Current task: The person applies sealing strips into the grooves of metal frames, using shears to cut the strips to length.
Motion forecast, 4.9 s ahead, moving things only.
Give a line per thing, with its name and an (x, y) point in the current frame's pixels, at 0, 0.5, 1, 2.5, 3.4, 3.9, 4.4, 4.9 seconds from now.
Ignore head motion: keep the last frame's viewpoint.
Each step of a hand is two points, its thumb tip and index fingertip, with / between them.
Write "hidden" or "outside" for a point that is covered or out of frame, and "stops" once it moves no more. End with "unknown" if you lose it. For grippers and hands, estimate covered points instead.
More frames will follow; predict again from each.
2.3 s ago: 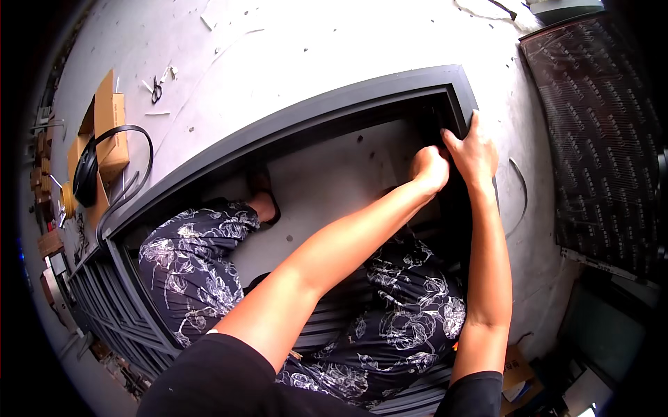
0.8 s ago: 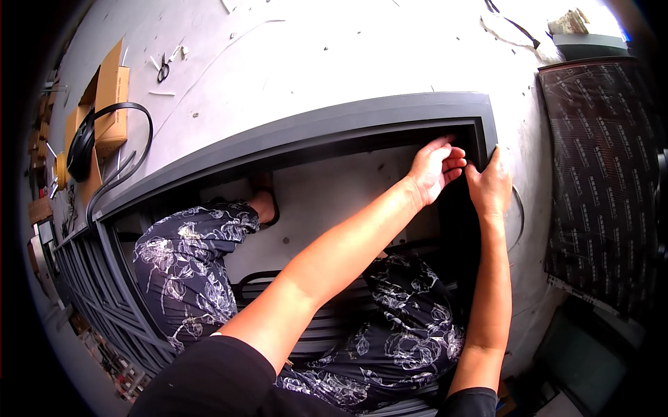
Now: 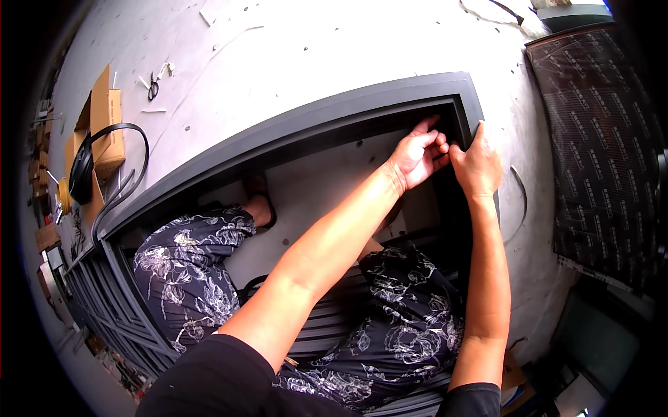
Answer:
left hand: (435, 130)/(440, 116) (445, 194)/(439, 165) (464, 200)/(453, 175) (463, 217)/(460, 195) (463, 229)/(466, 217) (458, 244)/(463, 232) (461, 241)/(465, 219) (459, 238)/(467, 219)
right hand: (458, 145)/(480, 129) (459, 144)/(478, 128) (457, 162)/(483, 145) (457, 164)/(486, 122) (457, 185)/(495, 150) (459, 173)/(494, 143) (459, 180)/(486, 158) (459, 197)/(490, 172)

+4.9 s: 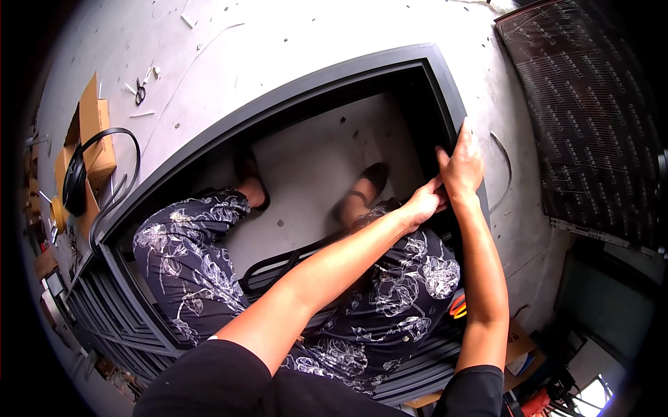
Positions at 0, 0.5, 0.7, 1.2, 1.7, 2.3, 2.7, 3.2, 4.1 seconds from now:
orange and yellow handled shears: (458, 305) (458, 305) (458, 305) hidden hidden hidden hidden hidden (509, 342)
left hand: (447, 189)/(454, 172) (446, 189)/(453, 184) (425, 207)/(438, 193) (242, 210)/(258, 197) (260, 207)/(270, 191) (271, 212)/(280, 196) (277, 208)/(284, 192) (273, 214)/(282, 198) (191, 384)/(159, 371)
right hand: (442, 150)/(468, 123) (443, 156)/(468, 117) (450, 146)/(472, 111) (479, 168)/(495, 142) (475, 202)/(502, 174) (483, 182)/(511, 174) (485, 167)/(507, 171) (494, 189)/(519, 176) (495, 333)/(508, 326)

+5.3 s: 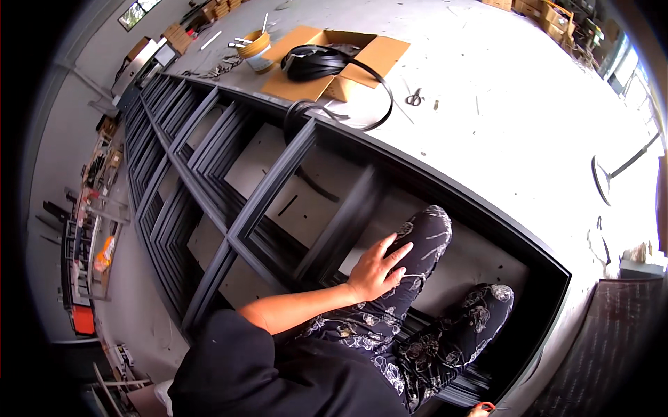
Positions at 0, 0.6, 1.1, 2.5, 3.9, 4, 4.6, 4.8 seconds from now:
orange and yellow handled shears: (485, 408) (501, 353) (473, 343) (447, 374) (458, 361) (458, 362) hidden hidden
left hand: (404, 271)/(410, 244) (332, 272)/(336, 275) (359, 277)/(359, 280) (320, 295)/(323, 292) (334, 291)/(334, 284) (335, 292)/(335, 284) (352, 264)/(357, 258) (350, 265)/(353, 263)
right hand: (478, 400)/(474, 404) (493, 353)/(507, 354) (462, 347)/(476, 345) (439, 361)/(448, 359) (452, 355)/(460, 354) (453, 356)/(461, 355) (422, 363)/(429, 363) (419, 362)/(427, 363)

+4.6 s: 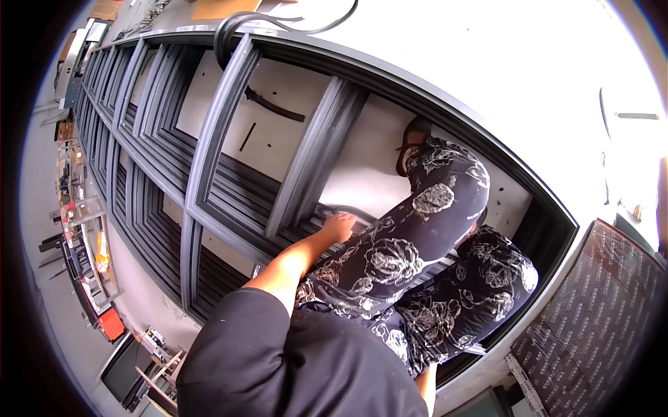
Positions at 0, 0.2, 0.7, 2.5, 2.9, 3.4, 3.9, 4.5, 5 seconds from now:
orange and yellow handled shears: hidden hidden hidden (506, 374) (480, 370) (434, 370) (435, 369) (439, 365) (441, 366)
black rubber sealing strip: (347, 211) (344, 202) (335, 189) (435, 327) (457, 364) (441, 337) (450, 341) (453, 343) (452, 351)
left hand: (349, 229)/(353, 219) (347, 228)/(350, 221) (322, 205)/(319, 196) (392, 354)/(369, 349) (454, 378)/(451, 365) (443, 344)/(425, 338) (448, 351)/(450, 326) (450, 352)/(442, 347) (452, 359)/(443, 358)
right hand: (436, 337)/(444, 335) (434, 338)/(441, 336) (443, 331)/(450, 329) (479, 386)/(515, 348) (455, 367)/(487, 348) (420, 386)/(422, 352) (420, 384)/(424, 351) (417, 374)/(430, 353) (415, 376)/(434, 358)

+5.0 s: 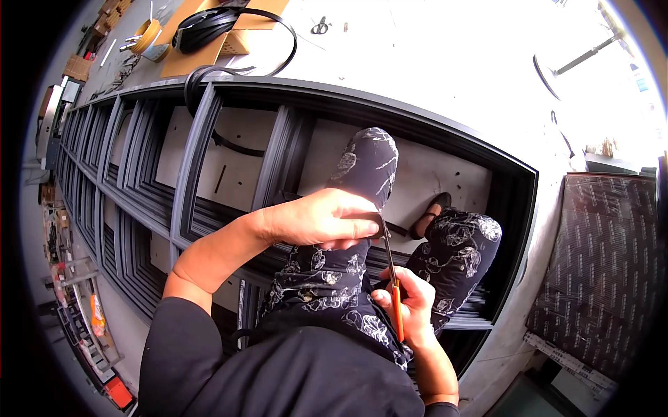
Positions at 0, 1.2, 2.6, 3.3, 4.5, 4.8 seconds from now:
orange and yellow handled shears: (394, 278) (409, 272) (378, 208) (564, 171) (594, 326) (541, 354)
black rubber sealing strip: (375, 224) (390, 232) (367, 151) (540, 127) (570, 265) (522, 298)
left hand: (376, 229)/(374, 241) (395, 233)/(389, 245) (249, 212)/(296, 95) (306, 264)/(311, 269) (344, 219)/(342, 221) (345, 219)/(341, 220)
right hand: (367, 292)/(385, 275) (378, 285)/(406, 252) (374, 185)/(382, 160) (572, 123)/(578, 143) (608, 314)/(606, 315) (554, 346)/(551, 349)

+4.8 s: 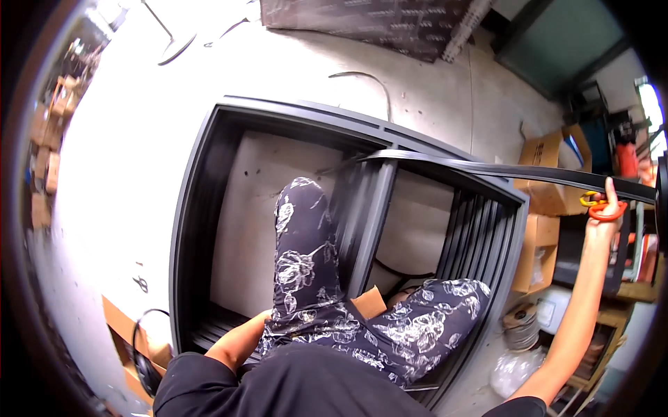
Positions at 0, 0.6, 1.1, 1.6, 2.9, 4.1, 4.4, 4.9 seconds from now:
orange and yellow handled shears: (602, 206) (561, 319) (529, 334) (523, 377) (544, 342) outside stops
black rubber sealing strip: (511, 172) (549, 280) (527, 295) (579, 353) (553, 346) (526, 367) (523, 377) (497, 378)
left hand: (297, 291)/(299, 292) (382, 158)/(383, 140) (457, 165)/(462, 153) unknown
right hand: (609, 179)/(611, 183) (573, 298)/(573, 299) (549, 328)/(543, 331) (538, 378)/(530, 378) (560, 343)/(553, 346) outside (523, 389)/(524, 377) (490, 382)/(495, 376)

